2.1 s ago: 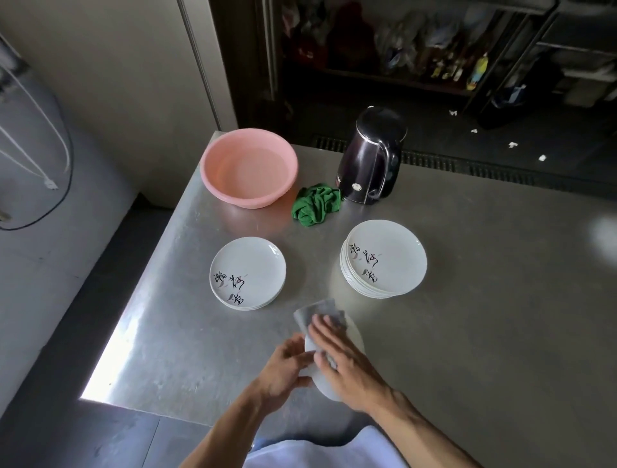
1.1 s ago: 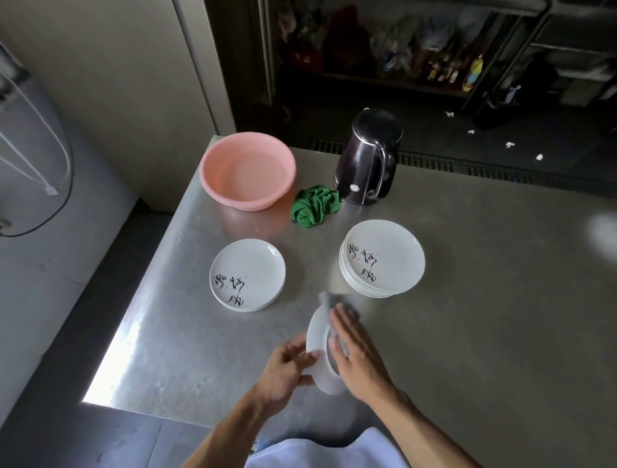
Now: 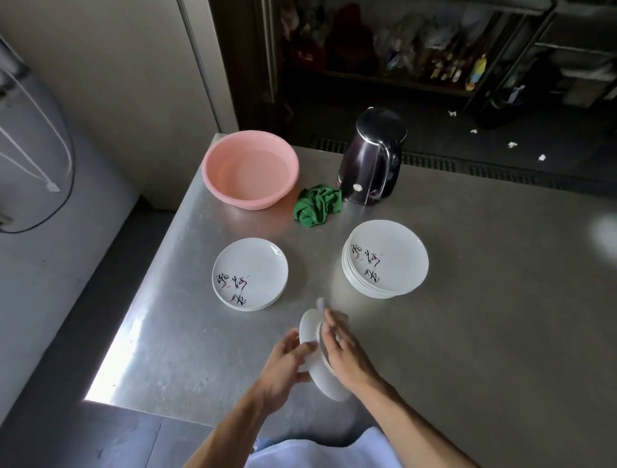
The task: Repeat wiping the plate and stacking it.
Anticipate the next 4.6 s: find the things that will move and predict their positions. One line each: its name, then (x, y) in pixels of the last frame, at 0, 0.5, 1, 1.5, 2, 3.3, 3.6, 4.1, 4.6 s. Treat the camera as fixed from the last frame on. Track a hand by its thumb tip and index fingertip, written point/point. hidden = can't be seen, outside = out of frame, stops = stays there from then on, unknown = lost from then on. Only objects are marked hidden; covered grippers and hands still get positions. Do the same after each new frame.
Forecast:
gray wiping cloth: (325, 311) (328, 330) (376, 361) (304, 333) (315, 306) (367, 337) (360, 338) (323, 314) (287, 283)
white plate with calligraphy: (322, 355) (309, 326) (341, 347) (314, 323) (293, 301) (384, 253) (385, 253) (389, 255) (389, 255)
left hand: (318, 346)/(320, 337) (306, 320)/(313, 312) (302, 329)/(317, 335) (276, 318)/(295, 329) (254, 302)/(273, 304) (345, 244)/(348, 241) (348, 243)/(348, 234) (293, 255)/(284, 245) (209, 282)/(223, 276)
right hand: (325, 322)/(324, 302) (320, 359)/(332, 323) (380, 327)/(381, 343) (302, 371)/(296, 343) (307, 341)/(300, 322) (377, 321)/(371, 334) (370, 324)/(359, 332) (334, 294)/(326, 304) (282, 275)/(283, 272)

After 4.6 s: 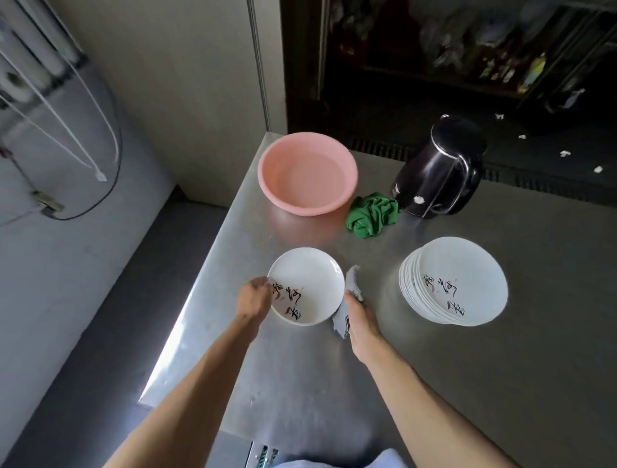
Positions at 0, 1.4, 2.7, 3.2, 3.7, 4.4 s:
gray wiping cloth: (347, 301) (405, 355) (435, 361) (419, 354) (379, 350) (411, 353)
white plate with calligraphy: (306, 285) (419, 390) (405, 388) (389, 363) (402, 380) (393, 388)
left hand: (266, 293)/(281, 288) (384, 367)/(403, 363) (381, 369)/(390, 356) (371, 371)/(373, 365) (380, 385)/(392, 372) (372, 395)/(379, 363)
right hand: (343, 292)/(342, 288) (389, 379)/(395, 360) (408, 377)/(425, 356) (397, 366)/(407, 352) (378, 380)/(370, 356) (393, 368)/(401, 353)

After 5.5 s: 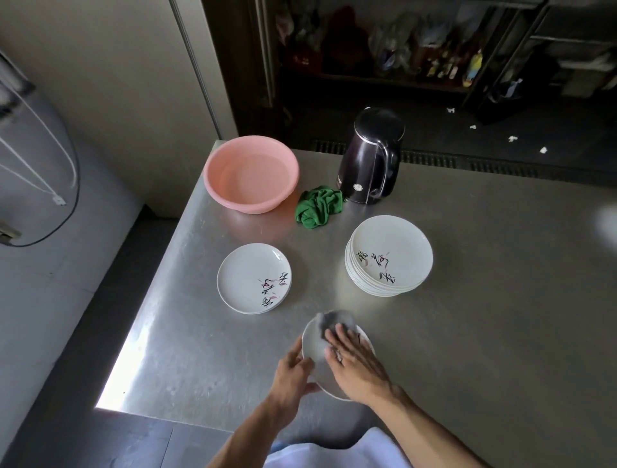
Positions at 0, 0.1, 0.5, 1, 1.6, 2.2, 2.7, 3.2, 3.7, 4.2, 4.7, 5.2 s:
gray wiping cloth: (335, 323) (355, 323) (357, 328) (348, 330) (330, 335) (388, 342) (357, 341) (338, 332) (336, 310) (368, 314) stops
white plate with calligraphy: (337, 356) (332, 347) (335, 361) (327, 352) (337, 330) (344, 357) (336, 354) (334, 341) (335, 357) (340, 349) (343, 352) (338, 347)
left hand: (315, 364)/(321, 335) (310, 362)/(315, 334) (305, 364)/(309, 344) (305, 355)/(305, 348) (314, 324)/(311, 312) (317, 335)/(325, 341) (308, 326)/(318, 331) (306, 324)/(319, 330) (326, 335)/(334, 332) (325, 340)/(333, 339) (326, 351)/(330, 344) (326, 364)/(322, 353)
right hand: (331, 345)/(331, 327) (342, 341)/(346, 326) (338, 348)/(351, 329) (330, 351)/(340, 332) (325, 357)/(323, 333) (388, 340)/(378, 333) (345, 377)/(349, 345) (326, 369)/(328, 337) (334, 334)/(336, 311) (358, 323)/(366, 309) stops

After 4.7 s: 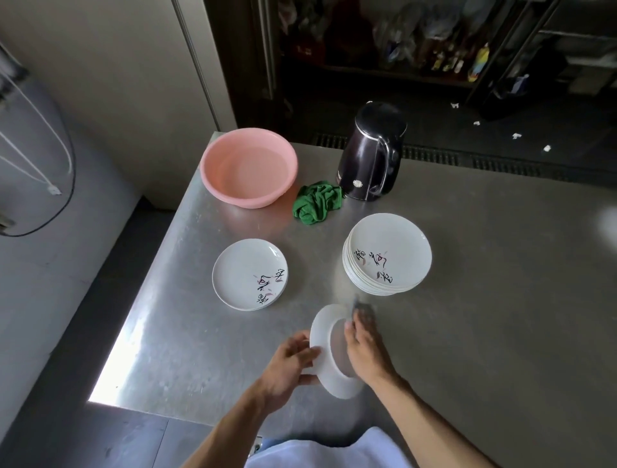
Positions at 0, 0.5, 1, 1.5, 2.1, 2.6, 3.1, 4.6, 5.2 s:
gray wiping cloth: (362, 312) (363, 311) (358, 311) (320, 302) (349, 315) (348, 318) (324, 302) (329, 322) (302, 317)
white plate with calligraphy: (337, 351) (333, 346) (331, 352) (324, 348) (318, 341) (322, 352) (316, 350) (339, 347) (314, 327)
left hand: (321, 350)/(325, 343) (320, 363)/(317, 352) (322, 351)/(329, 333) (312, 355)/(313, 344) (306, 349)/(299, 344) (312, 351)/(316, 333) (310, 346)/(315, 326) (303, 332)/(315, 324) (275, 323)/(288, 312)
right hand: (349, 321)/(357, 305) (353, 321)/(358, 308) (350, 320)/(354, 306) (331, 326)/(335, 304) (335, 331)/(340, 312) (329, 330)/(339, 310) (317, 330)/(319, 305) (313, 347)/(313, 326) (292, 357)/(285, 330)

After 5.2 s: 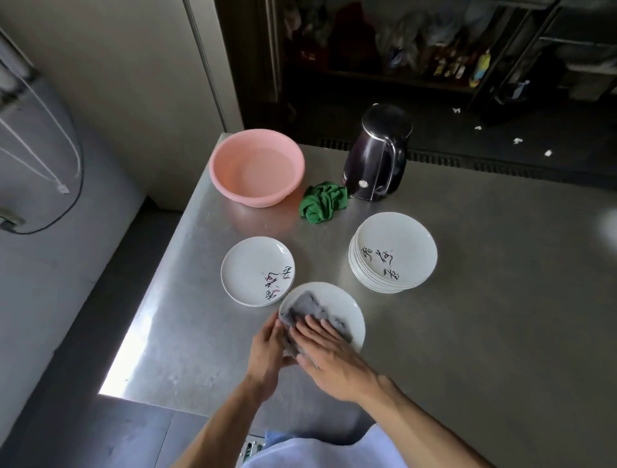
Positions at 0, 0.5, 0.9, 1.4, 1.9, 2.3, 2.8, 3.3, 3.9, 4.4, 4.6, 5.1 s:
gray wiping cloth: (310, 313) (355, 312) (362, 337) (369, 335) (363, 328) (337, 299) (301, 268) (298, 285) (368, 327) (380, 334) (350, 323) (371, 318)
white plate with calligraphy: (322, 322) (308, 285) (354, 260) (390, 243) (397, 246) stops
white plate with calligraphy: (257, 271) (257, 271) (257, 271) (257, 271) (257, 271) (257, 271) (259, 271) (261, 268) (349, 348) (359, 350) (365, 347) (357, 345)
left hand: (284, 318)/(296, 307) (267, 281)/(273, 264) (311, 257)/(318, 246) (350, 234)/(354, 226) (362, 240)/(350, 225) (299, 249)/(295, 245) (226, 271)/(229, 267) (226, 261)/(228, 259) (324, 315)/(337, 312) (329, 325)/(342, 317) (330, 325)/(344, 316) (327, 323)/(340, 312)
right hand: (300, 351)/(293, 325) (368, 313)/(355, 313) (375, 329)/(368, 339) (383, 328)/(379, 340) (375, 319)/(364, 324) (331, 299)/(331, 301) (294, 272)/(292, 266) (298, 280)/(291, 283) (339, 352)/(357, 327) (354, 358)/(371, 329) (335, 356)/(343, 326) (345, 339)/(357, 312)

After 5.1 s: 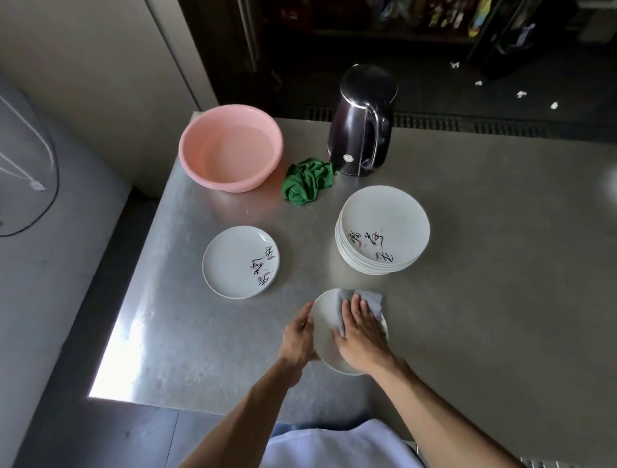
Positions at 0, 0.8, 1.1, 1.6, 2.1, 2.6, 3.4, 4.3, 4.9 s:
gray wiping cloth: (361, 302) (357, 304) (354, 302) (344, 302) (317, 309) (325, 311) (335, 311) (354, 318) (326, 315)
white plate with calligraphy: (347, 331) (330, 316) (333, 331) (325, 325) (337, 339) (331, 345) (329, 342) (321, 335) (309, 302)
left hand: (313, 312)/(325, 300) (300, 324)/(301, 312) (303, 331)/(300, 312) (299, 335)/(299, 321) (300, 340)/(314, 315) (298, 338)/(295, 327) (296, 339)/(294, 329) (288, 333)/(288, 315) (278, 298)/(282, 293)
right hand: (334, 326)/(347, 296) (327, 327)/(345, 301) (329, 325)/(338, 297) (323, 319)/(335, 298) (310, 341)/(311, 309) (316, 338)/(316, 308) (321, 336)/(326, 304) (334, 340)/(343, 310) (329, 318)/(321, 308)

